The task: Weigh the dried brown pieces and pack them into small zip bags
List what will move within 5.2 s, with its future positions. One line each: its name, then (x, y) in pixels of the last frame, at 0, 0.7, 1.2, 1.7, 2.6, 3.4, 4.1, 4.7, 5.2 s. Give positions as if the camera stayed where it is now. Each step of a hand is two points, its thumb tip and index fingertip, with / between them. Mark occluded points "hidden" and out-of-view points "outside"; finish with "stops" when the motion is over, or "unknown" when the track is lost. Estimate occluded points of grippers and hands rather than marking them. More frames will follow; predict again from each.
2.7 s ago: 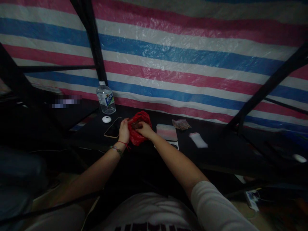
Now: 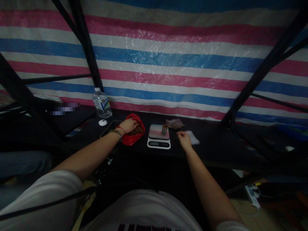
small clear zip bag: hidden hidden hidden hidden hidden hidden (188, 135) (187, 135) (154, 132)
left hand: (138, 124)/(138, 124) (138, 124)/(136, 125) (160, 120)/(160, 124) (159, 118)/(160, 123) (157, 117)/(157, 122) (142, 108)/(143, 113) (138, 128)/(138, 128) (135, 123)/(136, 121) (154, 135)/(155, 135)
right hand: (178, 134)/(176, 134) (178, 134)/(175, 134) (177, 134)/(175, 134) (177, 134)/(175, 135) (177, 134)/(175, 135) (177, 134)/(174, 135) (187, 137)/(190, 136) (191, 132)/(190, 132) (157, 129)/(154, 127)

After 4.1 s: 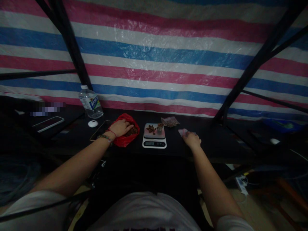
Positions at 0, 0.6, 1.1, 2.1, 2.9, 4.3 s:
small clear zip bag: (183, 133) (183, 133) (149, 132) (146, 140) (149, 142) (146, 145)
left hand: (132, 128)/(132, 128) (129, 123)/(130, 121) (150, 135)/(150, 135) (148, 138)/(146, 142) (148, 142)/(148, 146) (151, 153)/(152, 138)
right hand: (183, 134)/(185, 134) (186, 129)/(186, 130) (152, 129)/(149, 127) (147, 143)/(144, 143) (151, 143)/(151, 146) (149, 146)/(146, 146)

